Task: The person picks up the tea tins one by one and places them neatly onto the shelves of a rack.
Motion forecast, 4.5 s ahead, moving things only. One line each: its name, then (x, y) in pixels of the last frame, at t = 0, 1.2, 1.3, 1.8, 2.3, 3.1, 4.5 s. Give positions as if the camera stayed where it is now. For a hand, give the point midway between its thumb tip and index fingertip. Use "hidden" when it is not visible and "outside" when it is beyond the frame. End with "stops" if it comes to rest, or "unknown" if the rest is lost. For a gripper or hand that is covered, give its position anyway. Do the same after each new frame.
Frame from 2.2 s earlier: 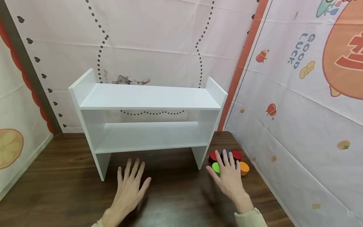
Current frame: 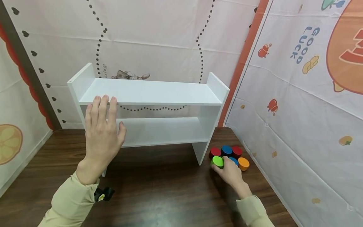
lime green round tea tin: (217, 163) (213, 136) (213, 134) (208, 119) (196, 101) (167, 87) (166, 90)
right hand: (216, 163) (211, 137) (210, 135) (205, 121) (194, 102) (165, 87) (230, 132)

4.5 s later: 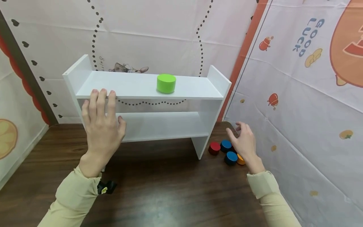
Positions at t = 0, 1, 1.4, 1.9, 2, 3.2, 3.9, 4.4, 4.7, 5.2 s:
blue round tea tin: (231, 158) (231, 158) (230, 158) (225, 153) (224, 151) (217, 112) (201, 87) (192, 84) stops
right hand: (230, 127) (232, 161) (229, 158) (224, 152) (223, 150) (217, 111) (200, 85) (190, 82) (190, 82) (221, 108)

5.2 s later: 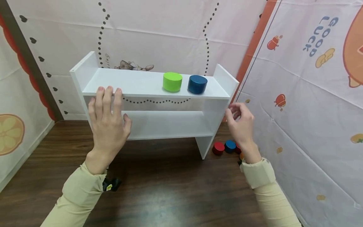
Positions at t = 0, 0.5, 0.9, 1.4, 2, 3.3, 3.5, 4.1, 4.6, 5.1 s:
red round tea tin: (218, 148) (218, 148) (218, 148) (217, 149) (220, 147) (224, 102) (223, 92) (216, 85) stops
right hand: (227, 108) (221, 149) (219, 152) (216, 149) (218, 147) (224, 101) (222, 92) (215, 84) (229, 88) (246, 134)

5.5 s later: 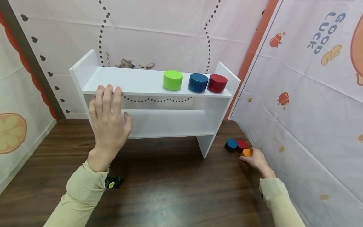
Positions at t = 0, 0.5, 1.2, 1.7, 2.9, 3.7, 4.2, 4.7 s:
orange round tea tin: (246, 154) (245, 156) (233, 144) (220, 137) (171, 125) stops
right hand: (245, 153) (245, 155) (231, 143) (218, 137) (168, 124) (214, 130) (231, 149) (229, 147)

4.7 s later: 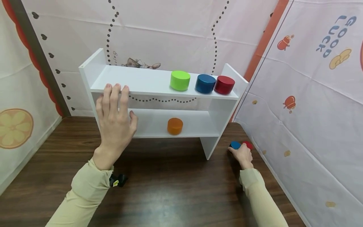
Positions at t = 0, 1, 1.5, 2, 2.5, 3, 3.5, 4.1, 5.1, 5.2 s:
blue round tea tin: (235, 146) (232, 145) (229, 143) (219, 135) (205, 128) (196, 125) (193, 127) stops
right hand: (233, 149) (230, 145) (227, 142) (218, 136) (202, 127) (193, 124) (197, 125) (251, 140) (244, 149) (243, 149)

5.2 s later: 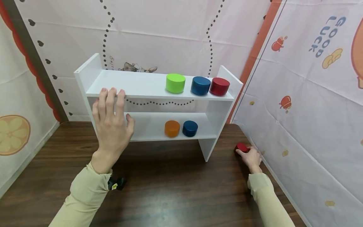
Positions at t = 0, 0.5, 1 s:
red round tea tin: (241, 149) (235, 149) (230, 143)
right hand: (241, 150) (236, 149) (230, 144)

